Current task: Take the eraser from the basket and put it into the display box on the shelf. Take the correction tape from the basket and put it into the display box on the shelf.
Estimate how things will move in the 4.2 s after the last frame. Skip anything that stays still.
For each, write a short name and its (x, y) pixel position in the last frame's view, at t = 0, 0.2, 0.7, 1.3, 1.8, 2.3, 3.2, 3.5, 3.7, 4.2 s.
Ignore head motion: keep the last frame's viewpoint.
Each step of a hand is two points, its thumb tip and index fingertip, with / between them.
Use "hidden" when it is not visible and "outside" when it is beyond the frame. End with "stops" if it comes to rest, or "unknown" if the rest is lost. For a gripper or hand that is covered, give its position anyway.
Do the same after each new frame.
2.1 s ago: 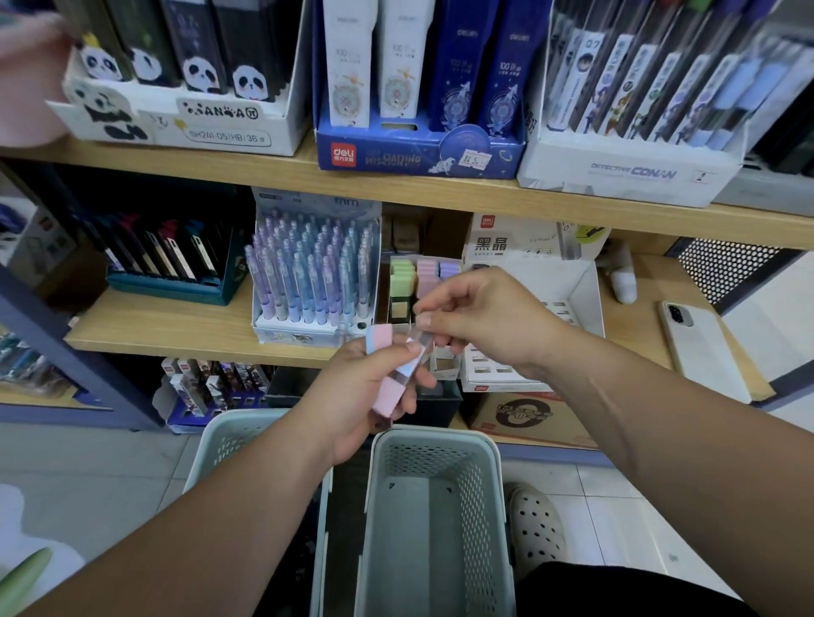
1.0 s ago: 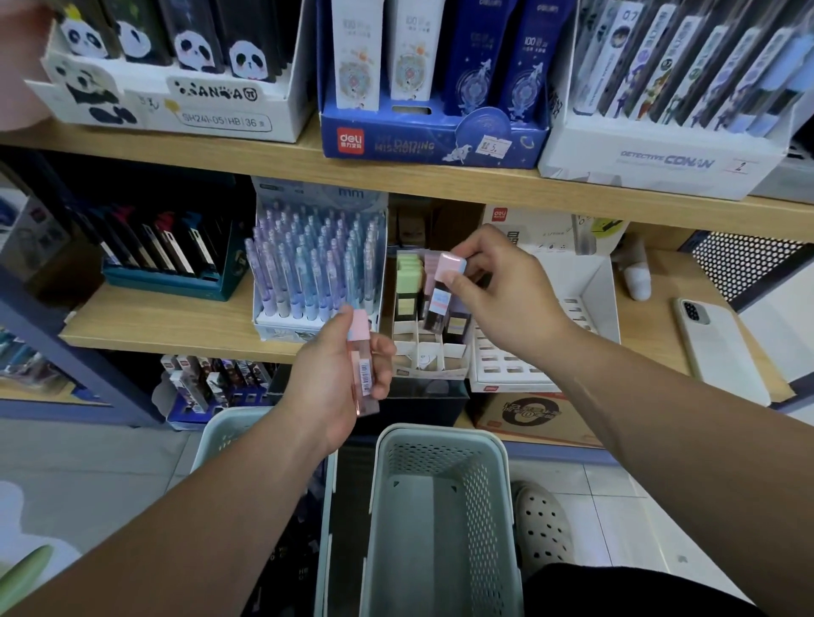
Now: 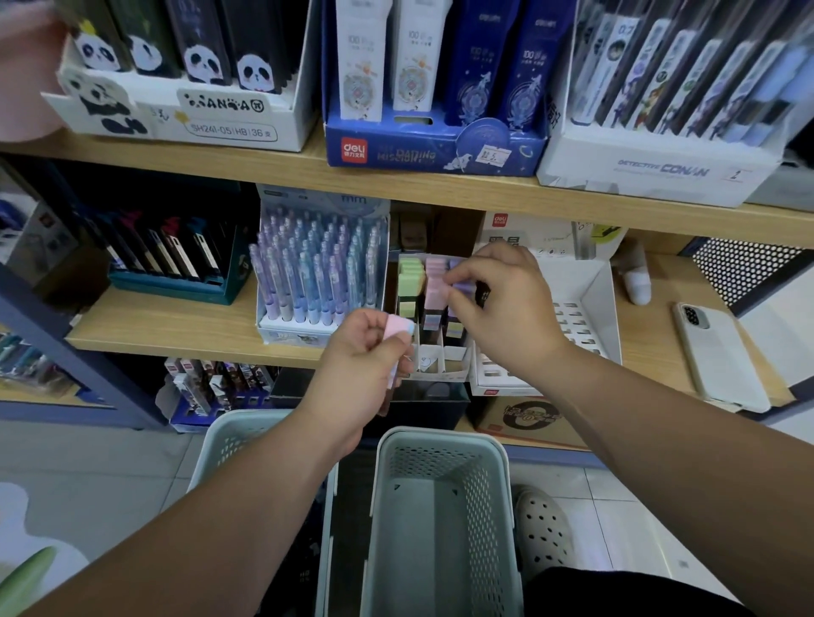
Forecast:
pink-capped lead refill case: (434, 308) (432, 290) stops
pink-capped lead refill case: (394, 356) (413, 362) (447, 302) (433, 319) (434, 330) (429, 314) hidden hidden hidden (422, 318)
purple-capped lead refill case: (455, 324) (455, 324) (455, 324) (455, 324) (459, 310) (446, 295) (456, 299) (455, 300) (455, 302) (443, 307)
left hand: (403, 332)/(403, 328) (431, 334)/(423, 327) (396, 351)/(387, 347) (389, 355)/(392, 344) (385, 354)/(388, 346) (431, 307)/(414, 309) (436, 282)/(424, 277) (434, 288)/(416, 286) (428, 302)/(410, 299) (193, 446)/(171, 447)
right hand: (449, 288)/(449, 281) (430, 313)/(428, 306) (466, 275)/(460, 272) (426, 329)/(438, 301) (458, 299)/(468, 290) (443, 286)/(446, 263) (468, 285)/(468, 277) (465, 287)/(465, 274) (462, 290)/(466, 271) (339, 417)/(350, 405)

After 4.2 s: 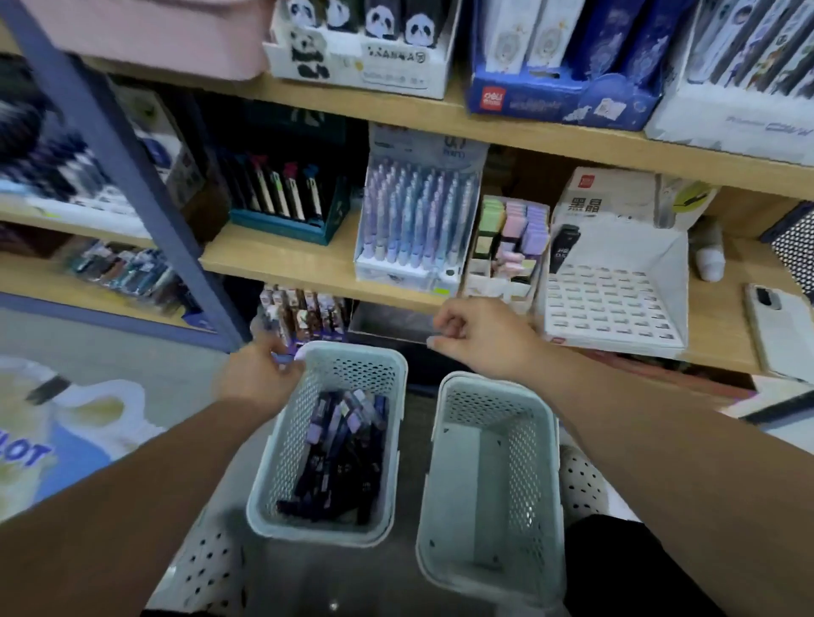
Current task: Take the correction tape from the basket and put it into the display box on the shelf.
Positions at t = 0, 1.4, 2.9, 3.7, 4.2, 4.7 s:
bunch of lead refill cases: (356, 410) (350, 402) (321, 421) (318, 440) (325, 456) (361, 390)
clear white lead refill case: hidden hidden (345, 385) (337, 386) (345, 386) (286, 302)
left hand: (299, 355)/(282, 355) (280, 447)/(281, 448) (280, 447)/(278, 450) (285, 381)/(276, 375) (344, 381)/(348, 379) (281, 311)/(291, 309)
right hand: (427, 342)/(436, 333) (334, 407)/(380, 403) (309, 423)/(316, 412) (302, 444)/(304, 429) (302, 442)/(301, 416) (341, 377)/(341, 364)

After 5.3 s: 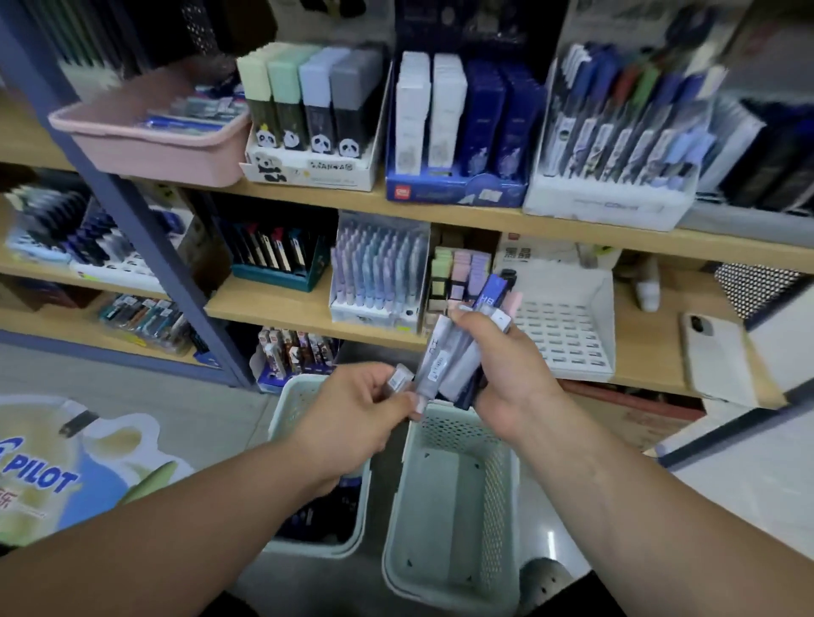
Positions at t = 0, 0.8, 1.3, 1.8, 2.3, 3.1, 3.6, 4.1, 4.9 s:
bunch of lead refill cases: (468, 346) (589, 332) (598, 346) (607, 351) (607, 355) (606, 353) (601, 349) (603, 340) (578, 353)
clear white lead refill case: (398, 382) (512, 350) (529, 320) (536, 303) (551, 276) (537, 284) (536, 283) (558, 284) (558, 284)
clear white lead refill case: hidden hidden hidden hidden hidden hidden hidden (569, 345) (549, 345)
blue HB lead refill case: (490, 298) (619, 297) (625, 310) (639, 318) (636, 322) (636, 318) (631, 315) (634, 311) (589, 314)
left hand: (416, 394)/(416, 406) (497, 325)/(511, 334) (512, 312)/(520, 318) (526, 281)/(524, 277) (530, 268)/(530, 264) (529, 263)/(524, 260) (526, 270)/(519, 273) (554, 343)/(567, 344) (543, 346)/(550, 331)
right hand: (448, 314)/(452, 312) (580, 303)/(578, 302) (587, 319)/(587, 318) (599, 324)/(597, 320) (598, 327)/(601, 328) (597, 326)/(601, 325) (593, 321)/(597, 320) (592, 314)/(584, 315) (558, 335)/(560, 328)

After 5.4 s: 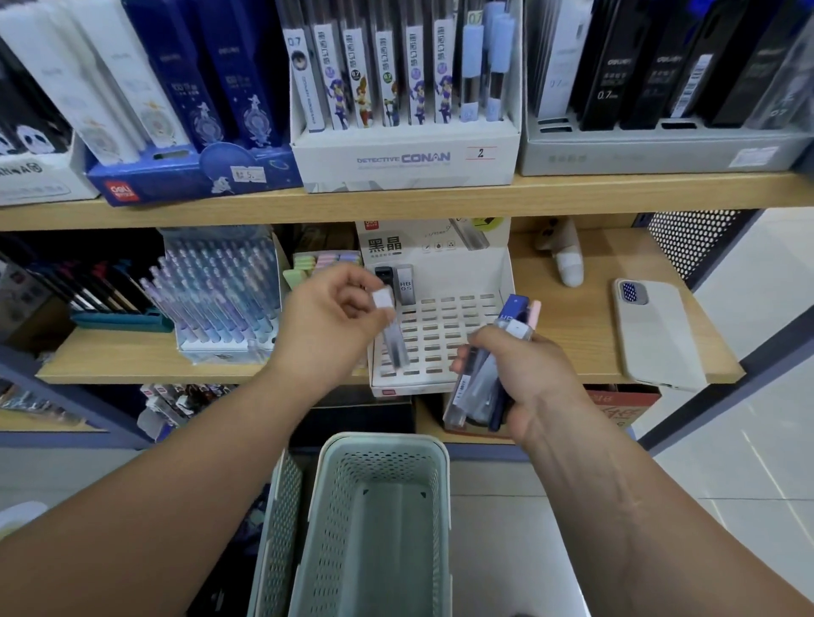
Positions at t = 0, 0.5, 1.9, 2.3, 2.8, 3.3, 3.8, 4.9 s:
bunch of lead refill cases: (490, 365) (497, 366) (492, 343) (486, 355) (474, 359) (494, 361) (494, 358) (465, 377)
clear white lead refill case: (389, 327) (398, 291) (407, 291) stops
clear white lead refill case: hidden hidden (455, 354) (422, 372) (420, 343) (402, 318) (401, 296) hidden
blue HB lead refill case: (510, 315) (516, 314) (512, 294) (491, 313) (474, 310) (498, 315) (500, 311) (426, 342)
left hand: (390, 309)/(381, 287) (391, 276)/(389, 272) (460, 345)/(458, 341) (426, 372)/(442, 333) (418, 341)/(439, 315) (403, 297)/(396, 283) (391, 281)/(392, 280) (414, 309)/(419, 296)
right hand: (467, 340)/(471, 330) (472, 338)/(475, 332) (456, 314)/(461, 309) (447, 329)/(450, 322) (430, 328)/(437, 321) (458, 329)/(460, 325) (459, 325)/(468, 320) (419, 350)/(421, 343)

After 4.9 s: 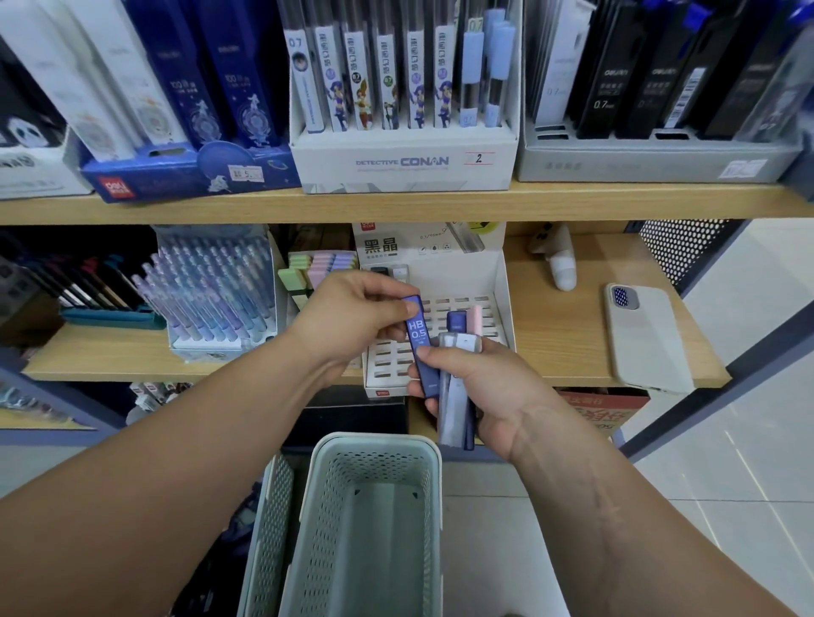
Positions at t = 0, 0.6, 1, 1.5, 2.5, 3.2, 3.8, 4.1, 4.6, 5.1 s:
bunch of lead refill cases: (459, 379) (503, 374) (505, 372) (500, 370) (491, 367) (480, 359) (456, 383) (457, 406) (487, 503) (497, 498)
blue HB lead refill case: (421, 343) (417, 272) (418, 281) stops
blue HB lead refill case: (457, 326) (525, 326) (525, 323) (519, 322) (509, 318) (495, 307) (462, 330) (463, 356) (481, 451) (492, 448)
left hand: (410, 311)/(415, 298) (407, 253)/(413, 247) (414, 255)/(417, 246) (417, 256)/(423, 251) (422, 255)/(430, 250) (422, 270)/(428, 259) (414, 345)/(418, 352) (393, 446)/(403, 451) (371, 558)/(375, 536) (364, 548)/(374, 540)
right hand: (414, 351)/(416, 345) (474, 335)/(479, 333) (475, 335)/(478, 330) (469, 336)/(474, 332) (462, 333)/(465, 329) (448, 321)/(450, 320) (416, 375)/(422, 358) (422, 391)/(435, 386) (450, 495)/(461, 480) (462, 485)/(472, 469)

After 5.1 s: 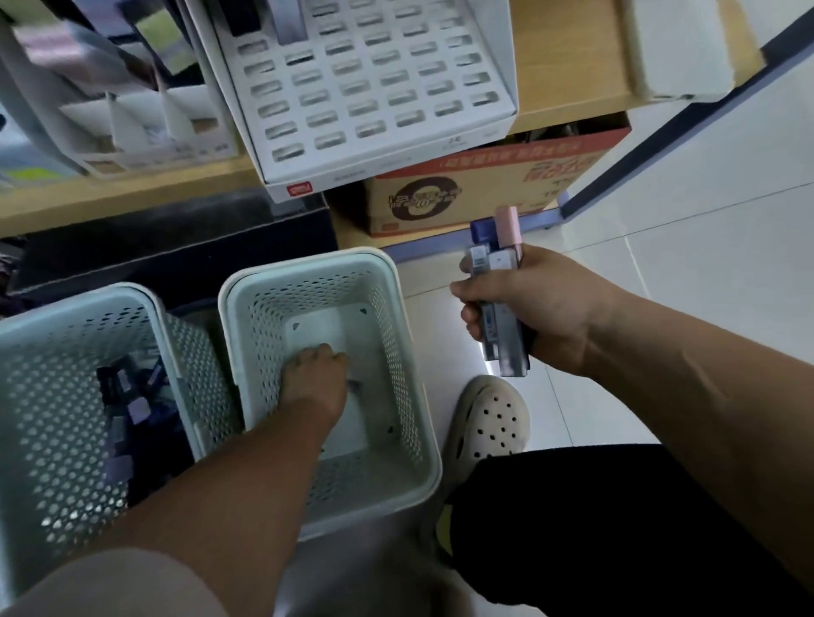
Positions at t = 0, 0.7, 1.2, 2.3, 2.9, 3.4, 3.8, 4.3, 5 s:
bunch of lead refill cases: (499, 295) (502, 246) (483, 200) (544, 156) (483, 186) (477, 193) (492, 187) (532, 162) (514, 218)
clear white lead refill case: (348, 383) (361, 333) (339, 324) outside outside stops
clear white lead refill case: hidden hidden hidden (555, 167) (458, 200) (364, 118) (411, 37) outside outside
blue HB lead refill case: (483, 235) (494, 174) (475, 95) (569, 34) (453, 57) (456, 116) (481, 97) (546, 69) (457, 175)
left hand: (327, 377)/(334, 365) (360, 333)/(350, 332) (295, 285)/(278, 253) outside (410, 83)/(407, 106) outside outside outside (435, 32)/(471, 75)
right hand: (450, 293)/(459, 270) (456, 245)/(448, 227) (419, 203)/(414, 173) (479, 122)/(479, 91) (387, 153)/(369, 144) (390, 172)/(408, 133) (420, 162)/(437, 129) (470, 123)/(489, 101) (398, 201)/(378, 172)

